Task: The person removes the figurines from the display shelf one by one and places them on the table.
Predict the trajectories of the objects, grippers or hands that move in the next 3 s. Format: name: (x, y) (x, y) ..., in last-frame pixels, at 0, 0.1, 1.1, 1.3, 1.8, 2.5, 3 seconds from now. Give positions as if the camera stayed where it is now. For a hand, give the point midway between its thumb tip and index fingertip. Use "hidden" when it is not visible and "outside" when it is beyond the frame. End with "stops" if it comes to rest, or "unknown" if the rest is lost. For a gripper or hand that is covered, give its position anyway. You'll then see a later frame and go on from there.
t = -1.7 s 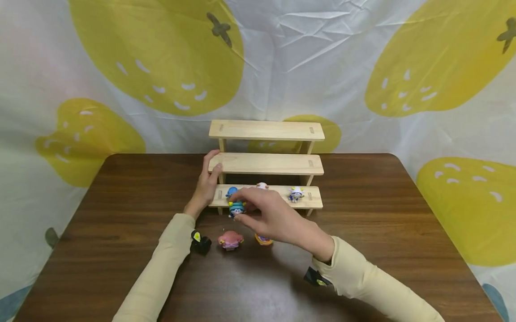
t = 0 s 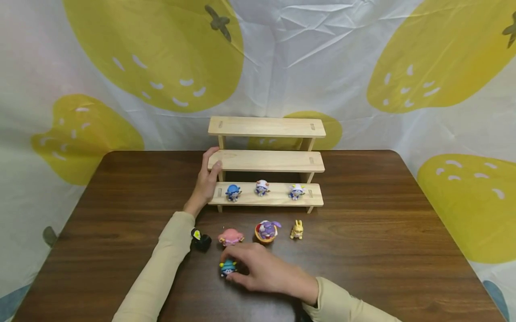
right hand: (229, 265) (229, 265) (228, 270) (228, 268) (238, 247) (268, 205) (290, 183)

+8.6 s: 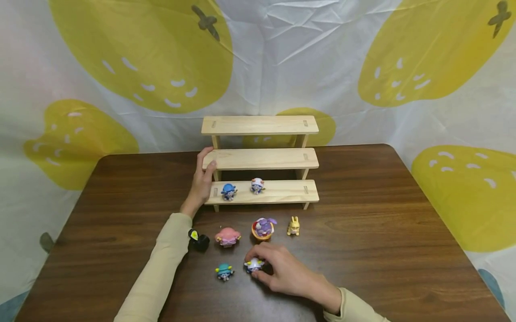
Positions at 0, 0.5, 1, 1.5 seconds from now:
right hand: (253, 263) (253, 258) (251, 243) (256, 221)

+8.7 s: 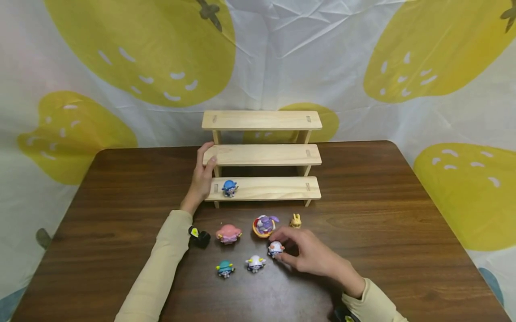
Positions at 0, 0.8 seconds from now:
right hand: (275, 245) (285, 229)

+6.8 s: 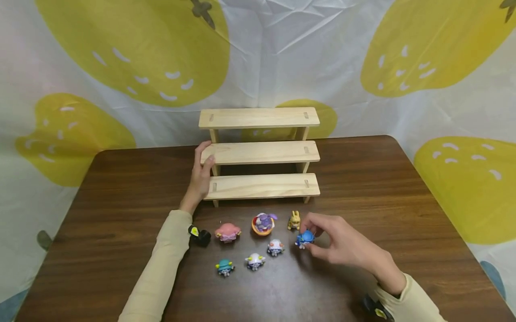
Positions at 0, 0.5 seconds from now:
blue-hat figurine: (305, 239) (301, 252)
right hand: (305, 237) (303, 250)

